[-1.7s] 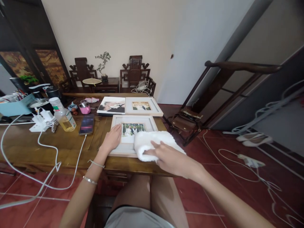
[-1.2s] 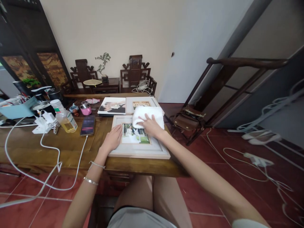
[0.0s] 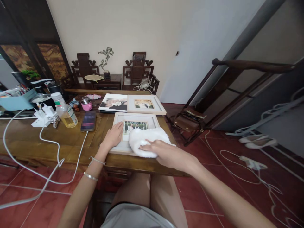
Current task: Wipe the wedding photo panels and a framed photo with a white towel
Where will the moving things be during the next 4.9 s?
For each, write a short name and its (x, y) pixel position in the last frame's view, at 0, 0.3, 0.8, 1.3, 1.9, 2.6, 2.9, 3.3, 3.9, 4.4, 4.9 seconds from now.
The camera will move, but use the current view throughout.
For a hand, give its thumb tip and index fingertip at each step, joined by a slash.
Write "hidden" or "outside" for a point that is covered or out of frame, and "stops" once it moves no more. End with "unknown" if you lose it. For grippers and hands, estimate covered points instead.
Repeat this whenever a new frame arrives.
white towel: (149, 141) (140, 118) (140, 136) (164, 137) (158, 132) (151, 119) (152, 143) (149, 119) (148, 134) (151, 135) (144, 118)
right hand: (160, 152)/(138, 148) (139, 129)/(127, 126) (145, 149)/(129, 151) (172, 152)/(154, 151) (159, 145)/(144, 139) (153, 127)/(141, 124) (162, 153)/(141, 148) (149, 131)/(137, 124) (152, 147)/(135, 142) (156, 148)/(136, 144) (146, 128)/(133, 125)

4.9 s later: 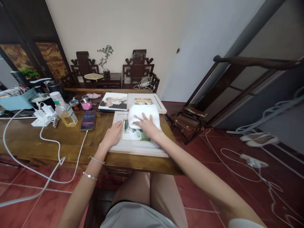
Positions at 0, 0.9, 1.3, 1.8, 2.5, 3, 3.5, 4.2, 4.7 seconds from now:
white towel: (144, 117) (152, 135) (142, 105) (149, 115) (156, 127) (158, 129) (154, 119) (152, 128) (155, 127)
right hand: (146, 127)/(133, 124) (153, 147)/(141, 149) (149, 118)/(136, 116) (151, 120)/(143, 122) (159, 140)/(144, 132) (159, 139)/(146, 137) (153, 129)/(142, 123) (155, 141)/(140, 134) (155, 139)/(142, 136)

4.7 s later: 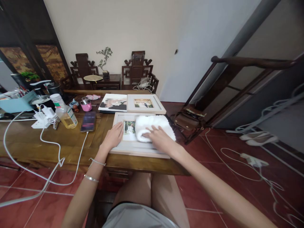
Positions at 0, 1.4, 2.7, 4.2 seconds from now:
white towel: (154, 127) (140, 139) (152, 122) (138, 120)
right hand: (155, 139)/(142, 136) (140, 152)/(127, 149) (153, 134)/(141, 126) (137, 129)/(126, 124)

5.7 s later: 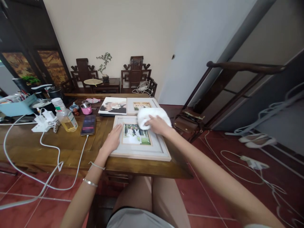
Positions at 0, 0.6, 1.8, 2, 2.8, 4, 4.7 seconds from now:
white towel: (153, 118) (127, 116) (167, 148) (141, 147) (151, 150) (162, 148) (154, 136)
right hand: (154, 126)/(144, 125) (128, 123)/(120, 122) (167, 164)/(150, 156) (133, 159)/(128, 156) (140, 162)/(134, 156) (169, 170)/(150, 159) (155, 145)/(142, 144)

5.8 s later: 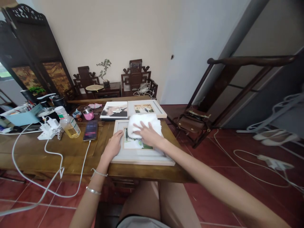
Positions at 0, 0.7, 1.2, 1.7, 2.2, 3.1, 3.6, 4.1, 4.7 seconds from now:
white towel: (144, 126) (139, 115) (141, 121) (168, 151) (155, 121) (150, 134) (148, 128) (146, 149) (136, 131)
left hand: (117, 141)/(125, 133) (119, 140)/(125, 133) (116, 142)/(125, 132) (117, 141)/(124, 132) (116, 141)/(124, 132) (117, 141)/(124, 132) (118, 141)/(125, 132) (119, 140)/(125, 132) (121, 133)/(119, 124)
right hand: (146, 137)/(131, 133) (139, 124)/(127, 120) (144, 126)/(135, 128) (180, 164)/(157, 166) (153, 131)/(143, 126) (155, 147)/(139, 145) (150, 138)/(136, 133) (155, 163)/(133, 164) (132, 144)/(121, 140)

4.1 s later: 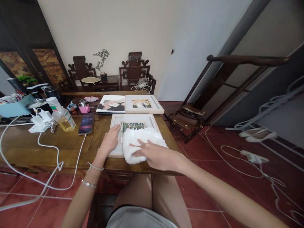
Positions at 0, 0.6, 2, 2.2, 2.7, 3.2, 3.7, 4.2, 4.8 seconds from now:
white towel: (143, 144) (133, 126) (160, 124) (157, 122) (164, 124) (129, 115) (161, 127) (154, 115) (155, 146)
left hand: (115, 135)/(122, 126) (117, 127)/(116, 118) (114, 136)/(122, 127) stops
right hand: (151, 157)/(129, 158) (128, 138)/(118, 134) (165, 136)/(149, 133) (162, 132)/(146, 129) (170, 127)/(154, 118) (128, 123)/(120, 122) (168, 138)/(149, 138) (152, 124)/(143, 118) (163, 158)/(141, 150)

